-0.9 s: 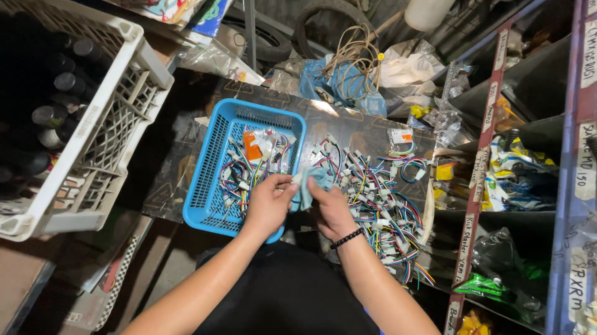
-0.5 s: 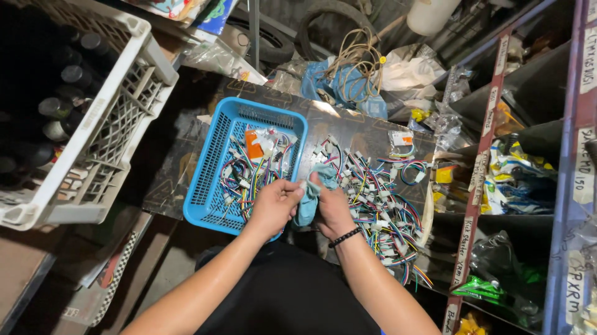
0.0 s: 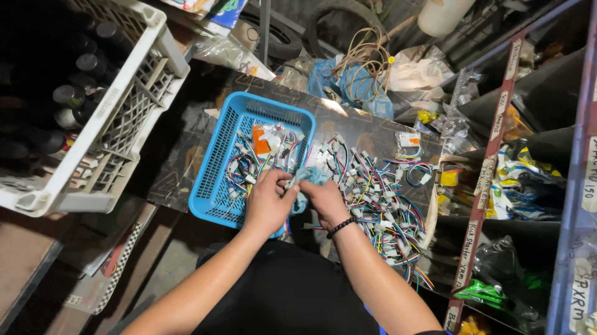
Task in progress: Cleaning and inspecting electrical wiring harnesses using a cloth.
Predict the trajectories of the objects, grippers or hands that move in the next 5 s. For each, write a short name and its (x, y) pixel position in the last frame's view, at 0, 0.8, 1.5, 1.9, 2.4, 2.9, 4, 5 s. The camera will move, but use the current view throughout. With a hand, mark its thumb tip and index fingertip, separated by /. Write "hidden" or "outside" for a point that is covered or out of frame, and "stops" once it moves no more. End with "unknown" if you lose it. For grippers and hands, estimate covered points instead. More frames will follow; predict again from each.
light blue cloth: (309, 181) (344, 208) (350, 208) (358, 203) (362, 195) (374, 194) (380, 190) (371, 191)
multicolored wiring harness with white connectors: (290, 187) (333, 202) (345, 200) (351, 193) (349, 178) (360, 179) (361, 189) (343, 210)
left hand: (297, 189)/(290, 181) (337, 209)/(335, 202) (345, 203)/(341, 192) (345, 198)/(347, 183) (346, 173)/(348, 156) (355, 171)/(359, 159) (360, 175)/(365, 170) (355, 177)/(360, 185)
right hand: (296, 183)/(301, 179) (338, 199)/(338, 200) (349, 206)/(346, 204) (358, 195)/(354, 190) (366, 180)/(359, 168) (418, 175)/(382, 165) (391, 168)/(377, 163) (389, 163)/(368, 165)

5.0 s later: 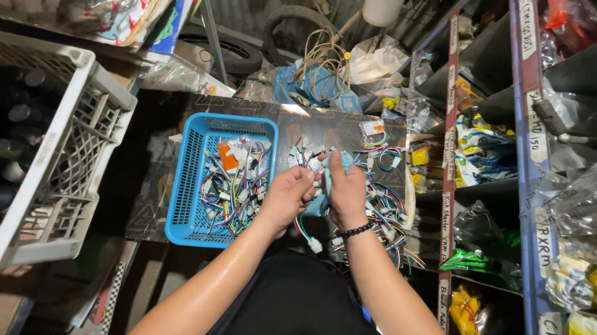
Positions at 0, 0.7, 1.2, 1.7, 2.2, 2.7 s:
light blue cloth: (328, 182) (301, 193) (313, 179) (311, 172) (320, 168) (323, 172)
multicolored wiring harness with white connectors: (305, 207) (278, 192) (283, 194) (297, 186) stops
left hand: (311, 173)/(317, 179) (263, 152)/(271, 154) (267, 158)/(275, 157) (292, 170)/(293, 168) (288, 157)/(294, 157) (287, 158)/(290, 157)
right hand: (339, 152)/(321, 159) (288, 206)/(293, 201) (296, 176)/(299, 180) (298, 150)/(301, 163) (348, 132)/(311, 141) (322, 148)/(307, 148)

